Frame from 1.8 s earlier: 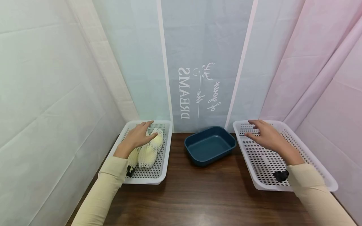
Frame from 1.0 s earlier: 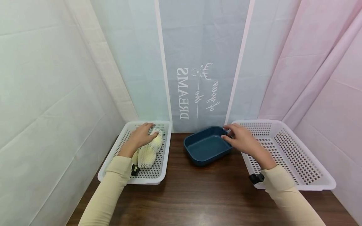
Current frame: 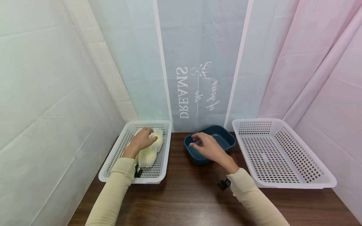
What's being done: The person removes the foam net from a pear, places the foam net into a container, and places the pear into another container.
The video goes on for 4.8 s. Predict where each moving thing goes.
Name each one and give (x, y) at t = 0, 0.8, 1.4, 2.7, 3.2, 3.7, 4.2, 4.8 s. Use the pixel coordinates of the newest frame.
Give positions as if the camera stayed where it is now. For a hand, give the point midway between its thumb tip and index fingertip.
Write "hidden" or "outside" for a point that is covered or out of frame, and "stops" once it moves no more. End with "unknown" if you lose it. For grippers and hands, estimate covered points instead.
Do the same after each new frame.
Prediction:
yellow pear: (148, 156) (148, 156) (148, 156) (148, 154) (149, 151) (150, 149) (152, 145) (154, 142)
white foam net: (148, 156) (148, 156) (148, 156) (148, 155) (149, 152) (150, 151) (151, 148) (154, 143)
left hand: (156, 135) (154, 143) (153, 146) (156, 147) (156, 143) (157, 139) (159, 136) (162, 133)
right hand: (193, 142) (178, 149) (170, 151) (167, 155) stops

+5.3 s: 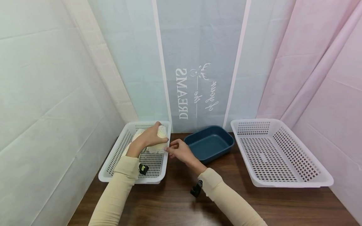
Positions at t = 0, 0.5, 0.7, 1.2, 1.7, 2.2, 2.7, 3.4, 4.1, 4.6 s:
yellow pear: (158, 140) (162, 138) (163, 138) (168, 137) (172, 137) (176, 137) (181, 137) (186, 138) (190, 139) (192, 140)
white foam net: (158, 141) (162, 139) (163, 139) (168, 139) (172, 139) (176, 139) (181, 138) (186, 139) (190, 139) (192, 140)
left hand: (166, 132) (170, 131) (172, 131) (176, 132) (180, 130) (181, 128) (182, 128) (187, 130) (193, 134) (194, 136)
right hand: (169, 148) (171, 144) (171, 143) (174, 141) (177, 141) (183, 139) (188, 138) (194, 139) (199, 140) (202, 141)

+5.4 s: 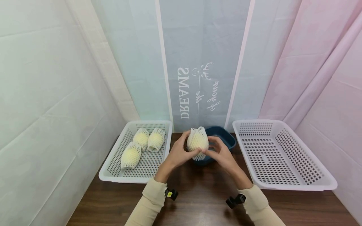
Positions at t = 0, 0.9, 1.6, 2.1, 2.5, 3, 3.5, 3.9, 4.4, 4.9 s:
yellow pear: (197, 143) (201, 151) (201, 162) (202, 170) (202, 173) (202, 176) stops
white foam net: (197, 144) (201, 152) (201, 162) (202, 170) (202, 173) (202, 176) stops
left hand: (199, 140) (204, 150) (205, 162) (205, 169) (206, 174) (206, 176) stops
right hand: (208, 144) (210, 154) (210, 164) (210, 171) (210, 175) (210, 178) (210, 177) (209, 166) (208, 165) (208, 173)

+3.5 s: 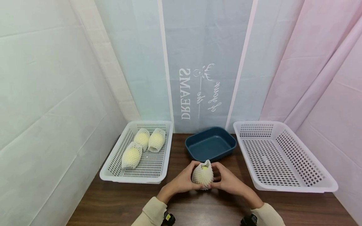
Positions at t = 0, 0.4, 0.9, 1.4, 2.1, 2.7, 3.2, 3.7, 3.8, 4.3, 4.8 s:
right hand: (211, 178) (210, 167) (209, 165) (209, 173) (207, 177) (208, 178) (207, 179) (207, 178) (207, 178) (207, 174) (206, 172)

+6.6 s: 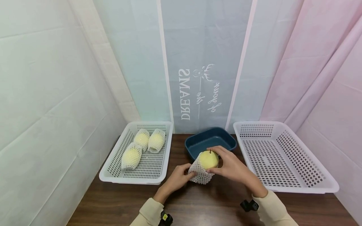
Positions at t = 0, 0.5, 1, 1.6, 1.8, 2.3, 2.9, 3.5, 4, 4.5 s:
yellow pear: (209, 160) (212, 156) (215, 151) (221, 146) (224, 144) (229, 140) (234, 136) (240, 133) (244, 131) (249, 130)
white foam net: (200, 171) (201, 169) (201, 167) (203, 163) (203, 161) (206, 157) (207, 153) (211, 147) (213, 144) (215, 141)
left hand: (201, 173) (201, 172) (199, 171) (201, 168) (201, 166) (204, 162) (206, 158) (210, 152) (212, 150) (214, 147)
right hand: (209, 162) (213, 157) (217, 152) (224, 146) (227, 144) (231, 140) (238, 135) (243, 131) (247, 129) (252, 128)

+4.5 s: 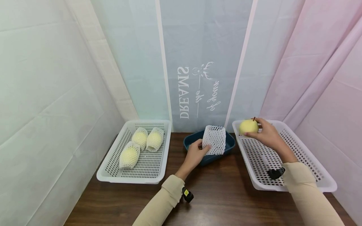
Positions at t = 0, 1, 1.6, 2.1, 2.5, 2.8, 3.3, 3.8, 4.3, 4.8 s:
yellow pear: (248, 129) (258, 129) (263, 131) (266, 133) (268, 135) (267, 136) (268, 139) stops
left hand: (213, 146) (215, 140) (216, 139) (215, 139) (215, 141) (216, 143) (218, 147) (217, 149) (215, 150) (212, 149)
right hand: (252, 127) (263, 128) (269, 129) (273, 131) (274, 133) (275, 135) (276, 138) (275, 139) (276, 137) (278, 134)

